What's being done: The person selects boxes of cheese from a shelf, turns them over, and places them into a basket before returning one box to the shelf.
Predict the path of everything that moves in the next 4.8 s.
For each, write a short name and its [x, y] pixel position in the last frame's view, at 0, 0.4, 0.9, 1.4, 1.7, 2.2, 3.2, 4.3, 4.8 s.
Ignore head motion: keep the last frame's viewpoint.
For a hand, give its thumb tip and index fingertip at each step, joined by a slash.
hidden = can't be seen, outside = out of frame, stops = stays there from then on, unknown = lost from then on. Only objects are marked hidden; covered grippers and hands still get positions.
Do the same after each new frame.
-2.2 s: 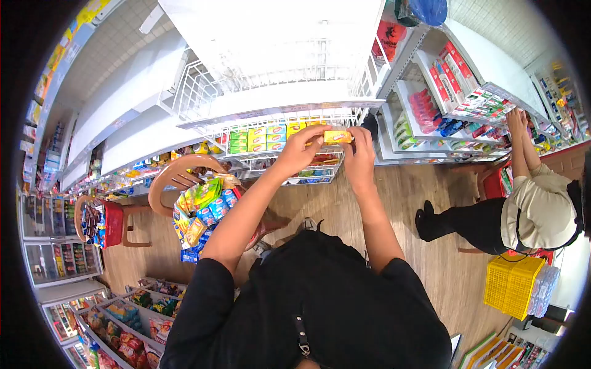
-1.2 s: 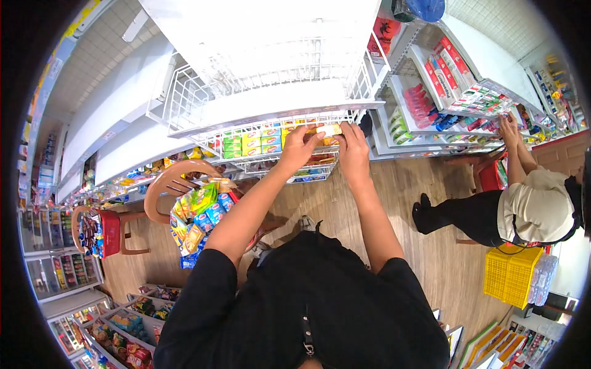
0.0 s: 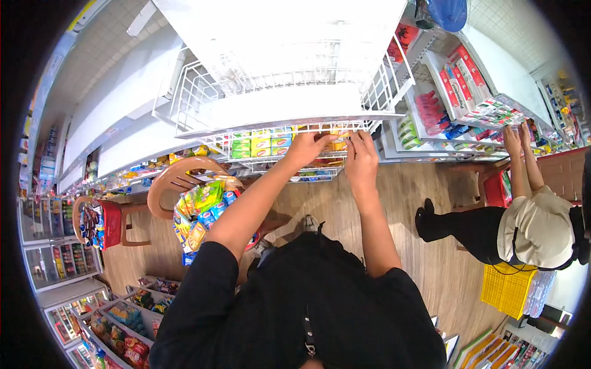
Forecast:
small yellow-orange box: [339, 138] [338, 138] [338, 138] [339, 138] [337, 139] [325, 147] stops
small yellow-orange box: [196, 236] [196, 236] [196, 236] [196, 236] [196, 236] [196, 236] [193, 235] [160, 245] [172, 250]
left hand: [337, 134]/[332, 131] [333, 133]/[330, 129] [333, 130]/[328, 123] [333, 134]/[334, 131] [329, 142]/[336, 135] [301, 174]/[312, 163] [186, 242]/[182, 240] [162, 251]/[164, 234] [166, 247]/[181, 237]
right hand: [350, 139]/[352, 130] [349, 143]/[352, 131] [346, 141]/[348, 129] [348, 148]/[348, 132] [345, 148]/[344, 131] [330, 158]/[323, 146] [197, 228]/[203, 225] [157, 257]/[154, 238] [169, 255]/[159, 238]

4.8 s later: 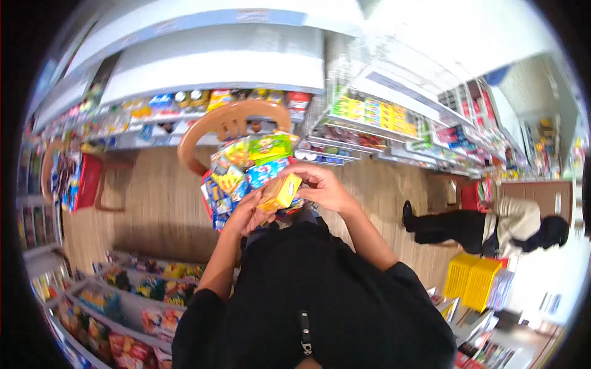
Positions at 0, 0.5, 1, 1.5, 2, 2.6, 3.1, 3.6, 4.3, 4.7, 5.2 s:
small yellow-orange box: [281, 192] [422, 147] [430, 125] [419, 125] [417, 126] [415, 129] [415, 130] hidden hidden hidden hidden
left hand: [258, 190]/[276, 179] [400, 160]/[406, 137] [421, 127]/[419, 117] [413, 116]/[410, 107] [412, 112]/[412, 103] [408, 125]/[411, 113] [413, 124]/[415, 117] [332, 207]/[335, 199] [200, 239]/[195, 236] [204, 218]/[200, 215] [214, 215]/[206, 213]
right hand: [294, 194]/[284, 169] [422, 151]/[427, 141] [433, 130]/[438, 124] [426, 125]/[425, 125] [423, 128]/[421, 126] [422, 133]/[420, 126] [425, 160]/[427, 148] [372, 169]/[367, 168] [287, 196]/[287, 192] [285, 199]/[285, 193] [286, 196]/[288, 188]

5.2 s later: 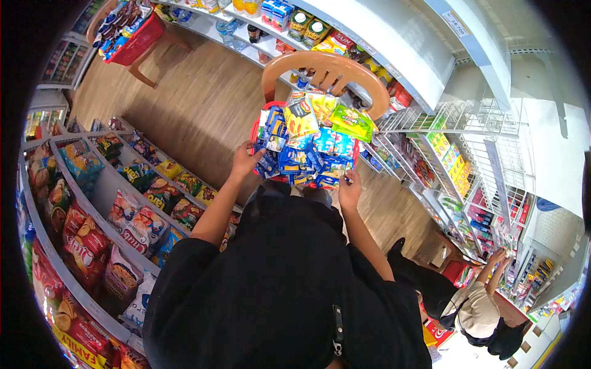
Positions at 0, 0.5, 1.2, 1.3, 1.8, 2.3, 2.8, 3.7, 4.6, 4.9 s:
yellow packet with dark label: [301, 119] [301, 119] [301, 119] [301, 119] [303, 121] [319, 131] stops
left hand: [261, 147]/[252, 140] [260, 153]/[255, 146] [278, 131]/[262, 115] [280, 130]/[264, 113] [279, 130]/[265, 114] [280, 131]/[267, 116] [280, 132]/[266, 115] [279, 132]/[265, 118] [279, 127]/[266, 115] [287, 103]/[282, 94]
right hand: [341, 175]/[347, 168] [339, 175]/[345, 167] [308, 157]/[311, 145] [300, 145]/[309, 133] [315, 130]/[322, 125] [343, 149]/[350, 145] [313, 182]/[311, 178] [289, 139]/[293, 129] [304, 108]/[307, 100] [309, 109]/[312, 101]

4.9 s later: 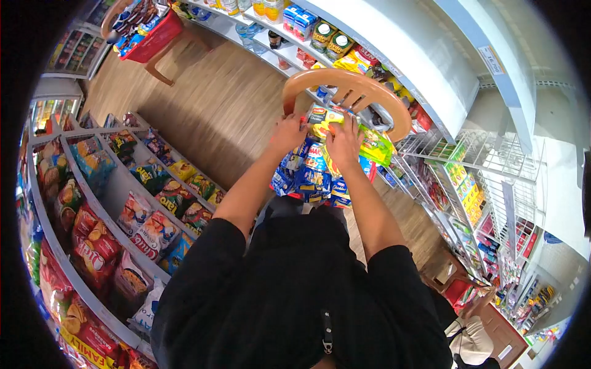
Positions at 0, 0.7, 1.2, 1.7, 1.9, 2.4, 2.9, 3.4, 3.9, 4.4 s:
blue Kraft Cheddar box: [296, 141] [296, 141] [296, 141] [296, 141] [296, 141] [296, 141] [293, 143] [296, 147] [321, 157] [396, 200]
yellow packet with dark label: [326, 121] [343, 126] [345, 124] [342, 123] stops
left hand: [307, 122]/[302, 111] [329, 120]/[327, 105] [338, 120]/[338, 102] [324, 115]/[321, 100] [298, 125]/[295, 112] [292, 138]/[286, 125] [289, 140]/[287, 130] [284, 144]/[285, 134] [294, 137]/[299, 127] [396, 208]/[388, 176]
right hand: [329, 131]/[333, 123] [359, 133]/[366, 124] [352, 168]/[363, 162] [355, 166]/[368, 156] [318, 164]/[325, 154] [292, 166]/[301, 130] [298, 158]/[298, 131] [299, 154]/[297, 137] [327, 149]/[338, 132] [410, 228]/[417, 202]

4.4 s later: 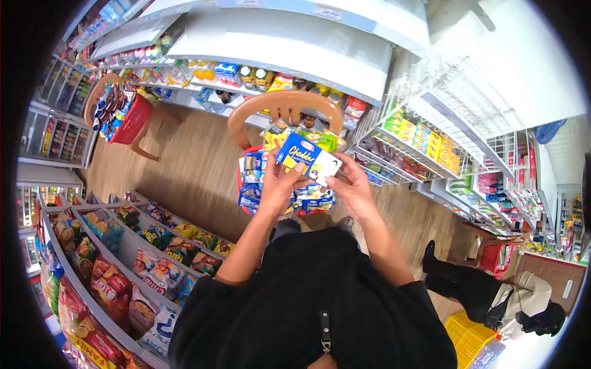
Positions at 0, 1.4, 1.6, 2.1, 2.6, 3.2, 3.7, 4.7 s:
blue Kraft Cheddar box: [308, 160] [428, 225] [435, 223] [497, 113] [434, 107] [425, 113] stops
left hand: [300, 161]/[290, 143] [413, 233]/[412, 208] [427, 230]/[428, 195] [485, 105]/[498, 92] [426, 91]/[425, 91] [436, 92]/[432, 92] [411, 158]/[413, 143] [246, 176]/[237, 172]
right hand: [328, 175]/[330, 153] [451, 239]/[457, 214] [455, 237]/[465, 212] [502, 133]/[507, 115] [453, 120]/[449, 111] [460, 125]/[446, 111] [518, 136]/[513, 110] [246, 162]/[239, 153]

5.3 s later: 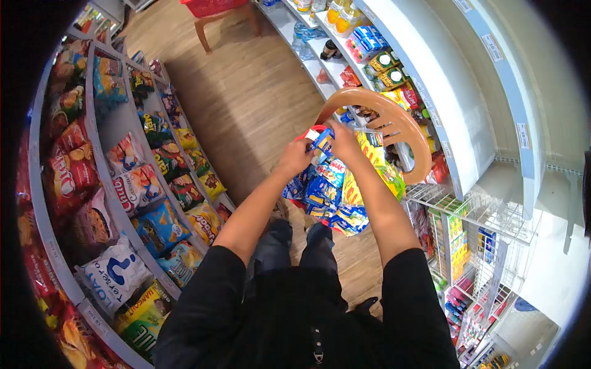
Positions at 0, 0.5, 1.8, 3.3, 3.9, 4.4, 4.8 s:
blue Kraft Cheddar box: [320, 143] [334, 155] [490, 289] [497, 245] [491, 245] stops
left hand: [317, 152]/[312, 142] [325, 164]/[322, 154] [496, 297]/[508, 274] [506, 236]/[505, 234] [532, 291]/[534, 290] [269, 223]/[267, 216] [284, 177]/[276, 170]
right hand: [332, 137]/[330, 119] [342, 171]/[339, 159] [502, 300]/[507, 289] [496, 262]/[501, 251] [518, 281]/[525, 267] [454, 279]/[452, 276] [312, 219]/[309, 216]

